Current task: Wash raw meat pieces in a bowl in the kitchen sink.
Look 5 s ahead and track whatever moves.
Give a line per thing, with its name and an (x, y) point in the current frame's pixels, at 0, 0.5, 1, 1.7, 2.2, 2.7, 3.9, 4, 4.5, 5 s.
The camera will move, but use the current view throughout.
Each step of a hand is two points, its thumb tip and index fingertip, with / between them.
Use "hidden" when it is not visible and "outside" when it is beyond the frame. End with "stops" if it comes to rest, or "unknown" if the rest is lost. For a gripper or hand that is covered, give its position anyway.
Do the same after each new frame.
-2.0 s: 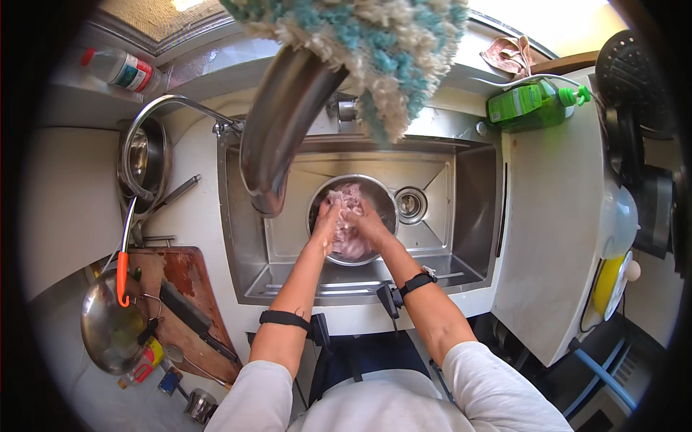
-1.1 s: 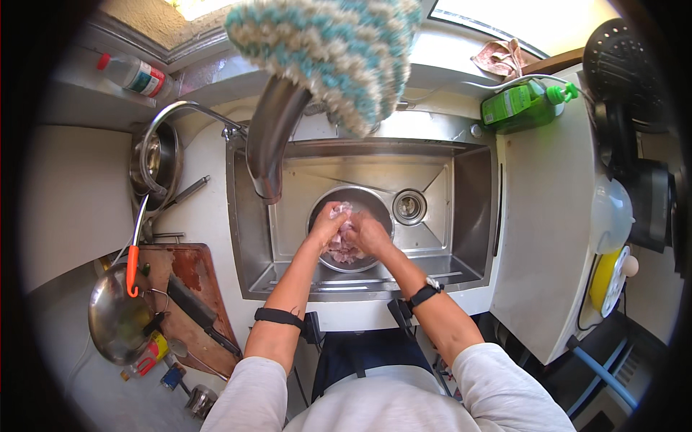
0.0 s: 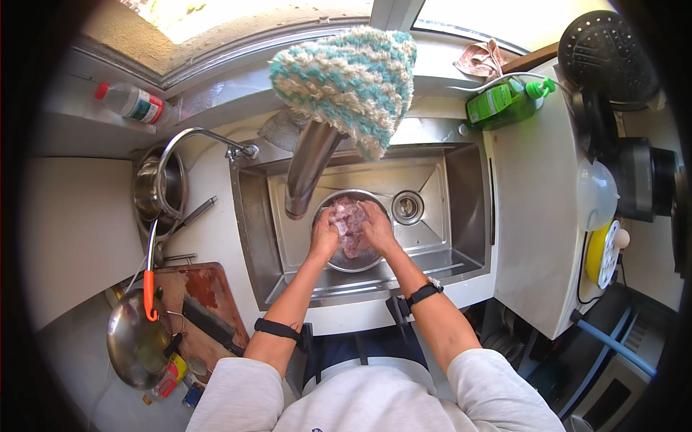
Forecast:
steel mixing bowl: (351, 230) (351, 230) (355, 239) (355, 239) (353, 236) (322, 229) stops
raw meat pieces: (348, 226) (345, 235) (342, 233) (345, 232) (346, 233) (321, 229) (316, 227) (317, 231) (323, 224) (330, 235)
left hand: (332, 226)/(333, 210) (331, 218)/(328, 210) (340, 152)/(330, 164) (333, 146)/(324, 154) (321, 158)/(308, 169) (299, 211)/(305, 217) (317, 230)/(315, 218) (301, 233)/(297, 221) (311, 228)/(310, 219) (318, 231)/(317, 223)
right hand: (364, 222)/(361, 202) (356, 242)/(359, 222) (363, 243)/(366, 224) (369, 244)/(370, 229) (384, 236)/(397, 225) (337, 229)/(346, 214) (322, 210)/(320, 207) (326, 215)/(329, 207) (331, 235)/(330, 218) (346, 230)/(340, 212)

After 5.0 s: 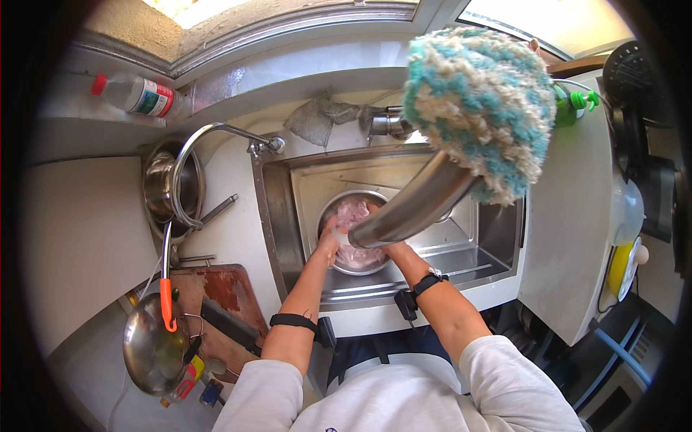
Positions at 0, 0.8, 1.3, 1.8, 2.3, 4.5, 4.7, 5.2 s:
raw meat pieces: (355, 230) (347, 221) (344, 216) (351, 245) (355, 255) (354, 226) (353, 225) (347, 221)
left hand: (343, 226)/(341, 218) (353, 232)/(351, 226) (348, 217)/(336, 204) (333, 231)/(336, 235) (359, 229)/(344, 209) (351, 229)/(342, 227) (347, 227)/(337, 223) (332, 231)/(326, 209)
right hand: (372, 225)/(365, 206) (362, 232)/(364, 220) (358, 227)/(356, 207) (358, 244)/(356, 237) (357, 232)/(364, 214) (361, 231)/(365, 225) (356, 234)/(359, 227) (365, 222)/(364, 208)

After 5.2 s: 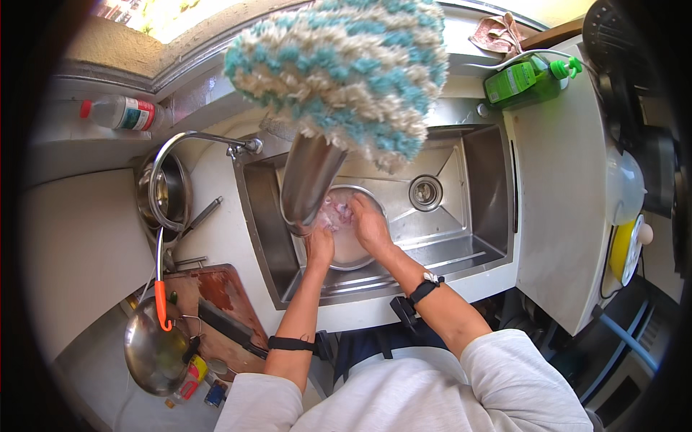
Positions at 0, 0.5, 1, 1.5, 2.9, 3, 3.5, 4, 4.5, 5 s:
steel mixing bowl: (345, 228) (345, 228) (345, 228) (345, 228) (345, 228) (345, 228) (341, 229) (355, 231) (365, 227) (377, 220)
raw meat pieces: (336, 215) (338, 223) (340, 225) (341, 216) (345, 228) (344, 234) (346, 237) (360, 235) (375, 226) (391, 218)
left hand: (322, 226)/(315, 204) (333, 223)/(331, 216) (322, 215)/(319, 208) (347, 222)/(332, 221) (342, 220)/(341, 196) (337, 228)/(337, 207) (338, 218)/(326, 203) (352, 216)/(332, 212) (363, 210)/(345, 206) (372, 200)/(375, 190)
right hand: (353, 215)/(352, 201) (345, 230)/(344, 218) (355, 220)/(352, 202) (347, 234)/(354, 215) (344, 233)/(348, 207) (351, 240)/(348, 219) (372, 236)/(369, 227) (386, 230)/(387, 217) (401, 230)/(404, 223) (407, 229)/(415, 212)

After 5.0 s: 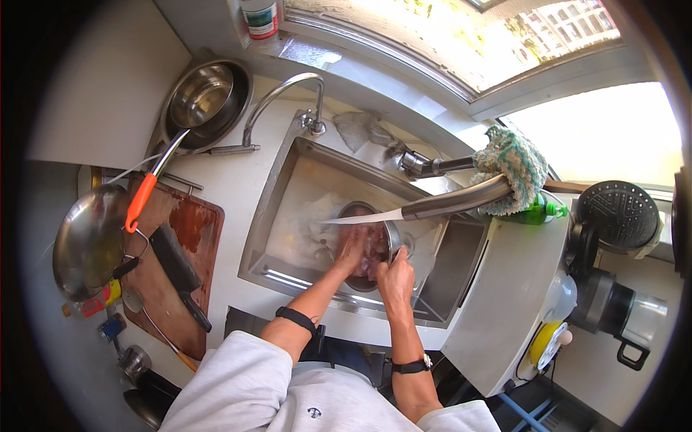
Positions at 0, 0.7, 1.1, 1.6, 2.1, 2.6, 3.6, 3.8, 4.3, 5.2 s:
steel mixing bowl: (367, 245) (370, 250) (396, 263) (404, 266) (388, 261) (330, 232) (339, 236) stops
raw meat pieces: (369, 251) (378, 248) (404, 259) (409, 262) (395, 260) (320, 230) (319, 239) (316, 238) (308, 240) (313, 244)
left hand: (365, 228)/(365, 222) (373, 231)/(368, 222) (405, 245)/(396, 229) (416, 254)/(407, 236) (395, 253)/(385, 232) (301, 224)/(306, 206) (310, 215)/(309, 210) (311, 205)/(312, 206) (302, 222)/(299, 217) (310, 219)/(307, 213)
right hand: (388, 264)/(398, 254) (391, 271)/(408, 254) (416, 280)/(427, 272) (424, 285)/(433, 278) (415, 278)/(420, 276) (347, 253)/(346, 247) (331, 225)/(335, 212) (322, 219)/(331, 211) (319, 239)/(326, 225) (329, 228)/(338, 218)

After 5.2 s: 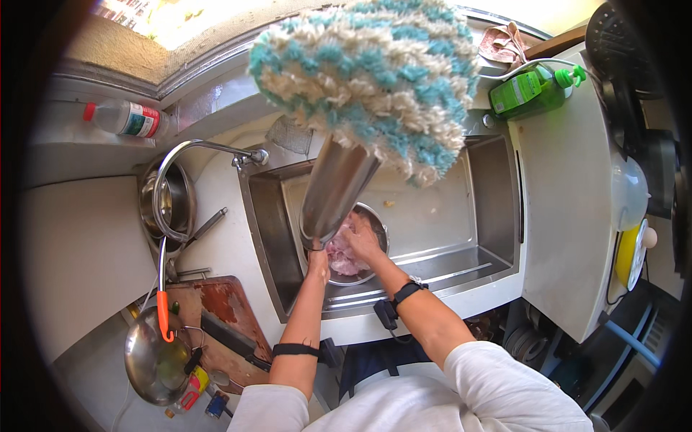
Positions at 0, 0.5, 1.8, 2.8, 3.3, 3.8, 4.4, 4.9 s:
left hand: (325, 231)/(322, 225) (327, 240)/(329, 232) (326, 227)/(333, 226) (328, 234)/(324, 225) (328, 240)/(306, 230) (318, 234)/(318, 226) (333, 236)/(320, 220) (321, 241)/(319, 229)
right hand: (349, 228)/(353, 212) (352, 259)/(349, 250) (332, 229)/(337, 226) (338, 243)/(336, 231) (353, 241)/(356, 225) (344, 238)/(345, 236) (344, 237)/(341, 229) (356, 233)/(352, 220)

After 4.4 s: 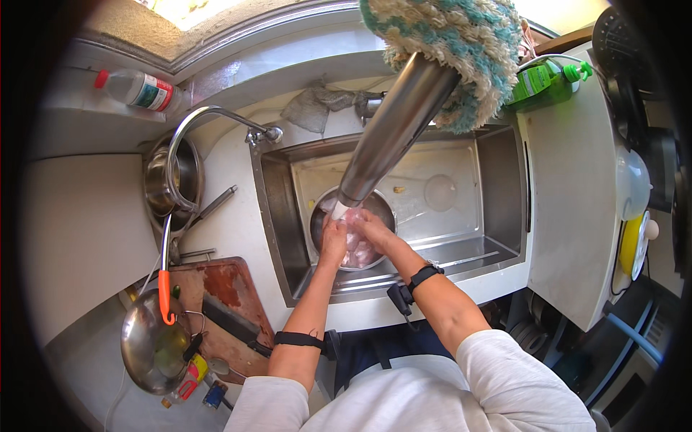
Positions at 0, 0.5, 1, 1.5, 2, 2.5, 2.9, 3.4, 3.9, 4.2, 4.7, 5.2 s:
raw meat pieces: (355, 233) (352, 234) (353, 240) (356, 230) (358, 224) (343, 226) (352, 239) (344, 227) (341, 238) (345, 232) (356, 230) (344, 221)
left hand: (343, 220)/(329, 203) (330, 224)/(329, 213) (344, 211)/(350, 214) (334, 226)/(329, 224) (350, 222)/(347, 217) (332, 218)/(329, 211) (345, 214)/(343, 214) (328, 222)/(327, 212) (334, 217)/(332, 210) (332, 225)/(326, 212) (344, 222)/(354, 223) (332, 227)/(326, 211)
right hand: (353, 222)/(351, 214) (366, 218)/(363, 204) (347, 214)/(350, 205) (368, 217)/(369, 203) (363, 224)/(365, 226) (365, 218)/(360, 199) (353, 221)/(358, 216) (362, 217)/(352, 194) (344, 222)/(349, 215) (367, 223)/(359, 207) (357, 224)/(360, 217) (360, 224)/(359, 209)

